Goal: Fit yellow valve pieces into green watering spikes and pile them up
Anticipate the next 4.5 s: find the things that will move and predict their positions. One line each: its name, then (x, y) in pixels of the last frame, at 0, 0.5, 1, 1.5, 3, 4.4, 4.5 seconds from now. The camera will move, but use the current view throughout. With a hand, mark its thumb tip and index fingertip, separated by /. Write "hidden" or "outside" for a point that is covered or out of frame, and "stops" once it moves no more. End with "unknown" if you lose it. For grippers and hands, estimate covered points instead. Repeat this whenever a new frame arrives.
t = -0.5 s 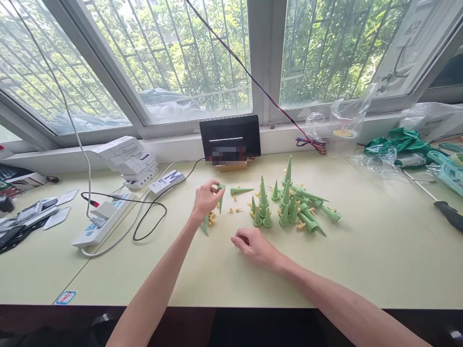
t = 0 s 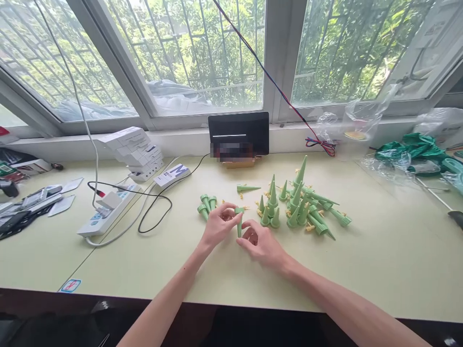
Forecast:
green watering spike: (239, 221) (240, 222) (241, 225) (239, 227) (199, 219) (209, 222) (213, 223)
yellow valve body: hidden hidden hidden hidden (220, 211) (230, 226) (232, 231)
left hand: (242, 213)/(237, 212) (240, 211)/(238, 213) (242, 213)/(241, 212) (241, 216)/(242, 214) (202, 197)/(205, 204) (216, 200)/(217, 206) (221, 203)/(222, 207)
right hand: (239, 240)/(240, 231) (241, 237)/(243, 229) (241, 240)/(246, 243) (241, 243)/(249, 245) (227, 216)/(219, 213) (235, 227)/(234, 233) (237, 233)/(236, 239)

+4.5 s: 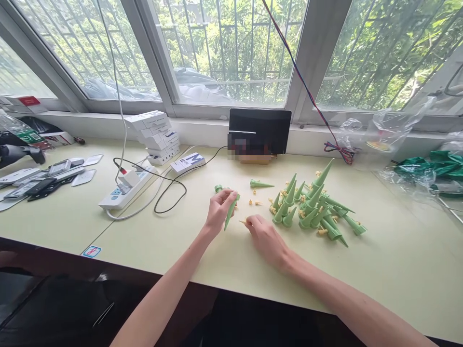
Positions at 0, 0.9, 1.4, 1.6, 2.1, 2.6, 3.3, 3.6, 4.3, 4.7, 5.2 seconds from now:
green watering spike: (231, 211) (242, 218) (242, 222) (240, 222) (242, 222) (243, 221) (244, 223) stops
yellow valve body: (244, 223) (251, 217) (252, 215) (252, 215) (253, 216) (253, 216) stops
left hand: (238, 193)/(238, 198) (248, 200)/(246, 204) (250, 204)/(248, 207) (251, 206)/(246, 207) (252, 209)/(246, 209) (250, 206)/(245, 209) (252, 209)/(246, 210) (251, 210)/(246, 210) (250, 210)/(246, 210) (251, 210)/(245, 212) (251, 210)/(244, 214)
right hand: (249, 225)/(247, 230) (258, 221)/(252, 222) (259, 220)/(253, 221) (259, 220)/(252, 221) (259, 220)/(254, 222) (258, 219)/(253, 221) (258, 219)/(255, 223) (258, 219)/(256, 224) (257, 217)/(257, 232) (256, 219)/(256, 232) (255, 220)/(255, 228)

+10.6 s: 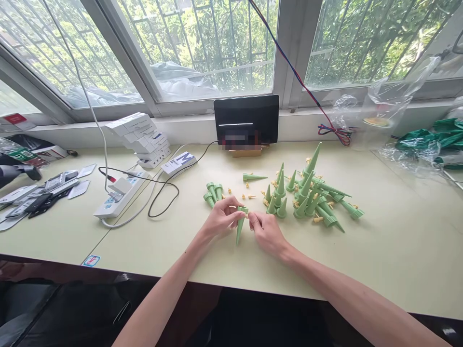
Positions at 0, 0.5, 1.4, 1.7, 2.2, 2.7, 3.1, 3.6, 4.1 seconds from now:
left hand: (246, 212)/(242, 210) (246, 207)/(235, 216) (248, 211)/(240, 213) (246, 208)/(237, 216) (247, 208)/(237, 215) (248, 211)/(242, 210) (250, 216)/(244, 212) (240, 201)/(234, 209) (240, 201)/(234, 210)
right hand: (249, 213)/(254, 230) (248, 216)/(256, 231) (250, 211)/(254, 227) (249, 213)/(253, 227) (250, 214)/(255, 227) (250, 209)/(254, 225) (249, 209)/(258, 224) (250, 211)/(249, 219) (250, 212)/(247, 217)

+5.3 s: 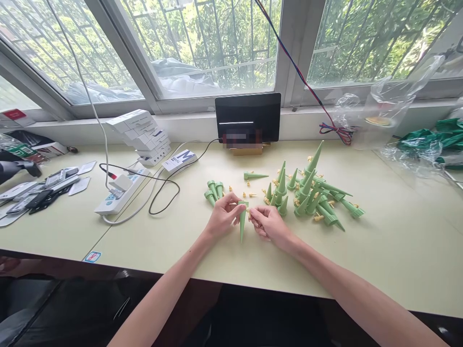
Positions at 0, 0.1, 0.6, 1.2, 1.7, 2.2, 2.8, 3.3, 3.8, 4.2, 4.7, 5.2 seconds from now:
small yellow valve pin: (245, 195) (245, 195) (245, 195) (245, 195) (245, 195) (245, 195) (245, 195) (245, 195) (242, 193) (241, 192) (242, 211) (244, 213)
left hand: (247, 205)/(240, 207) (246, 204)/(239, 208) (245, 202)/(238, 210) (247, 204)/(239, 209) (246, 204)/(239, 209) (246, 204)/(243, 208) (240, 211)/(242, 213) (236, 205)/(238, 208) (233, 202)/(233, 211) (233, 203)/(235, 210) (233, 203)/(235, 208) (242, 214)/(242, 215)
right hand: (248, 208)/(253, 221) (248, 209)/(254, 221) (249, 210)/(255, 224) (248, 209)/(255, 221) (248, 210)/(254, 221) (248, 209)/(251, 221) (245, 213)/(246, 217) (245, 211)/(244, 210) (249, 196)/(243, 199) (249, 197)/(243, 199) (249, 215)/(238, 212) (246, 216)/(240, 207)

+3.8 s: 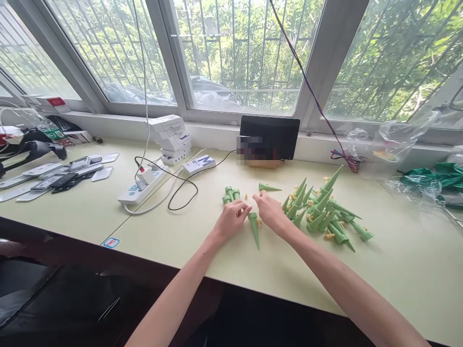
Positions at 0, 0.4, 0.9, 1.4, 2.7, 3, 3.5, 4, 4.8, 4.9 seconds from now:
small yellow valve pin: (257, 201) (256, 200) (259, 217) (262, 218) (265, 214) stops
left hand: (251, 208)/(249, 217) (250, 208)/(250, 215) (251, 209)/(251, 213) (258, 219)/(258, 221) (256, 210)/(251, 214) (256, 214)/(251, 217) (254, 210)/(252, 212) stops
right hand: (264, 205)/(257, 206) (263, 206)/(257, 207) (265, 222)/(255, 217) (262, 222)/(258, 212) (270, 216)/(263, 216) (268, 216)/(262, 216) (270, 215)/(264, 214) (271, 215)/(266, 214) (268, 216)/(263, 216) (267, 216)/(262, 215)

